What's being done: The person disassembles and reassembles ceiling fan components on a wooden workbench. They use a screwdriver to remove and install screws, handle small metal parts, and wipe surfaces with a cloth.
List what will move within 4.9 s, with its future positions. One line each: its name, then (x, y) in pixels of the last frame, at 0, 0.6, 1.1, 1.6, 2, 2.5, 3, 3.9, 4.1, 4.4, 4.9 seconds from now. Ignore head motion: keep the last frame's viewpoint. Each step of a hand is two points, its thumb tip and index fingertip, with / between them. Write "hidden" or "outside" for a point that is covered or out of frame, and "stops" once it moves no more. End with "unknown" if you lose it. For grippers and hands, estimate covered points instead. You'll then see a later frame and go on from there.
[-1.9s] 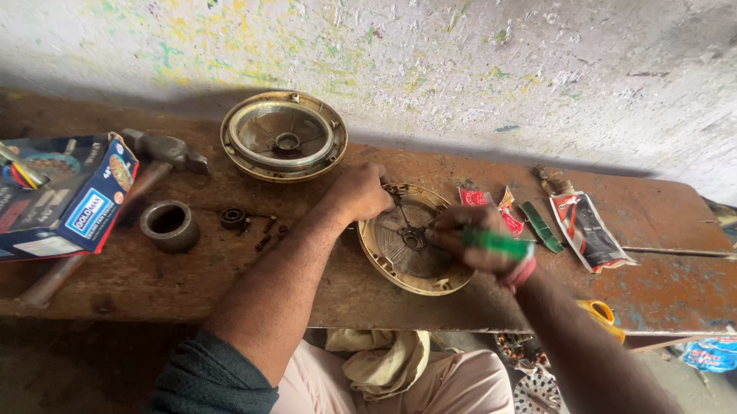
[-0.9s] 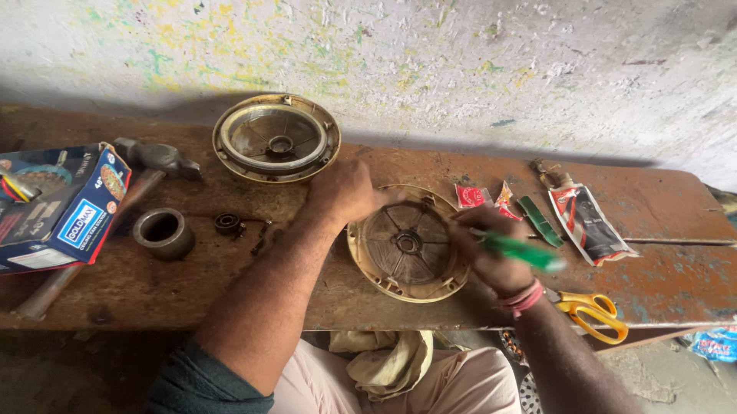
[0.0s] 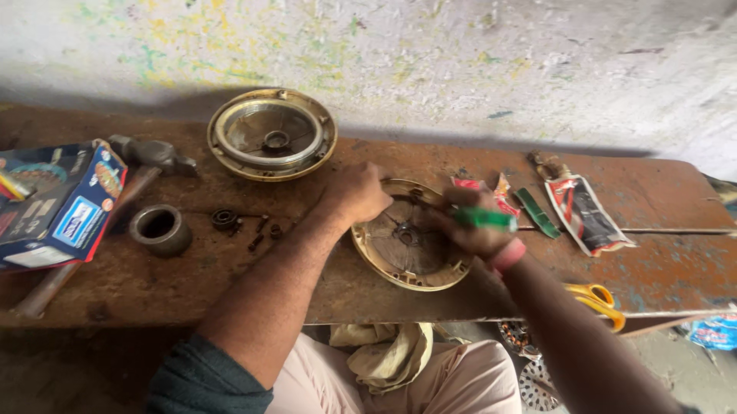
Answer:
round gold fan cover with ribbed interior: (409, 235) (408, 232) (407, 232) (407, 234) (408, 237) (436, 160) (431, 167) (406, 223) stops
green-handled screwdriver: (463, 215) (462, 203) (457, 196) (455, 196) (490, 198) (565, 218) (544, 217) (520, 218) stops
green-backed piece of sandpaper: (537, 213) (537, 213) (537, 213) (537, 213) (537, 213) (537, 213) hidden hidden (546, 203) (503, 194) (397, 201)
left hand: (387, 203)/(385, 188) (387, 199)/(385, 181) (385, 203)/(380, 183) (383, 203)/(383, 187) (389, 202)/(384, 183) (441, 174)/(428, 160) (438, 171)/(433, 168) (385, 189)/(378, 187) (386, 188)/(377, 175) (387, 187)/(373, 169) (390, 178)/(389, 184)
right hand: (427, 216)/(430, 212) (428, 209)/(437, 205) (429, 209)/(438, 202) (429, 213)/(428, 205) (447, 203)/(450, 200) (548, 230)/(541, 225) (541, 233)/(551, 211) (535, 212)/(534, 209) (556, 207)/(553, 205) (509, 205)/(507, 193) (403, 215)/(395, 197)

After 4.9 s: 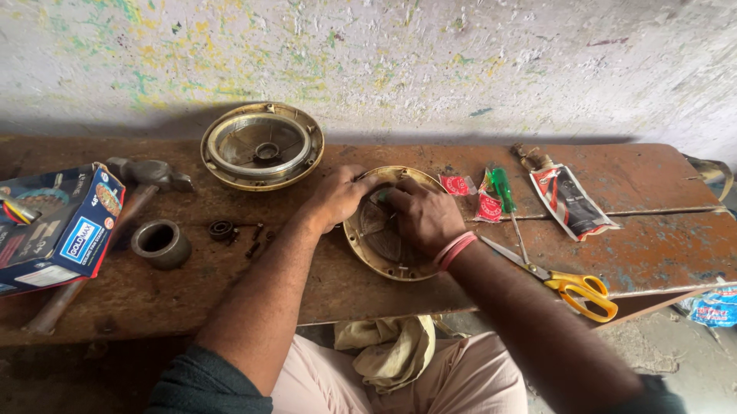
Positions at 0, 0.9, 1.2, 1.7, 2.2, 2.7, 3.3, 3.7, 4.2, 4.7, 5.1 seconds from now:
round gold fan cover with ribbed interior: (397, 223) (399, 222) (402, 228) (402, 229) (409, 223) (411, 221) stops
green-backed piece of sandpaper: (383, 198) (384, 200) (399, 263) (397, 265) (413, 255) (419, 247) (391, 201) (393, 197) (393, 203) (386, 215) (405, 220)
left hand: (378, 177)/(378, 184) (367, 180)/(366, 193) (369, 182)/(363, 198) (368, 185)/(363, 193) (371, 184)/(370, 198) (371, 182)/(371, 189) stops
right hand: (393, 212)/(383, 195) (402, 222)/(397, 215) (425, 265)/(397, 258) (423, 264)/(398, 262) (429, 253)/(409, 256) (432, 257)/(421, 262) (410, 219)/(393, 211) (414, 227)/(406, 215) (404, 228)/(400, 211) (406, 223)/(388, 212) (422, 231)/(405, 230)

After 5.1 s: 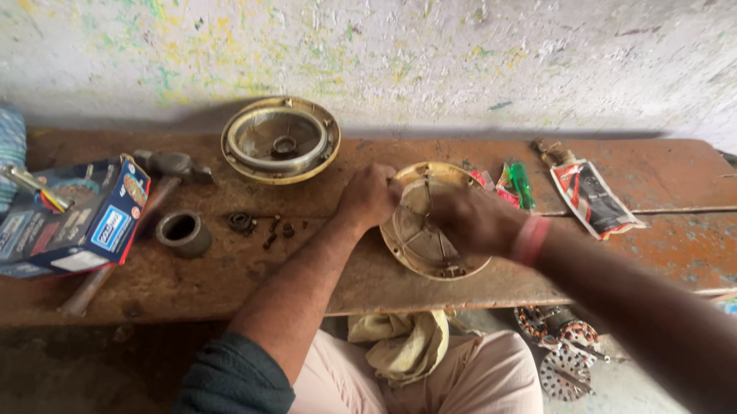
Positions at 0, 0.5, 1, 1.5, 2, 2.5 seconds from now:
green-backed piece of sandpaper: (426, 216) (451, 223) (478, 232) (493, 197) (421, 165) (439, 191)
left hand: (399, 183)/(396, 186) (399, 182)/(396, 186) (399, 177)/(393, 186) (407, 171)/(391, 175) (411, 176)/(402, 177) (424, 208)/(430, 207)
right hand: (443, 227)/(426, 225) (455, 230)/(439, 228) (486, 233)/(472, 228) (506, 189)/(499, 190) (448, 160)/(453, 149) (449, 171)/(448, 167)

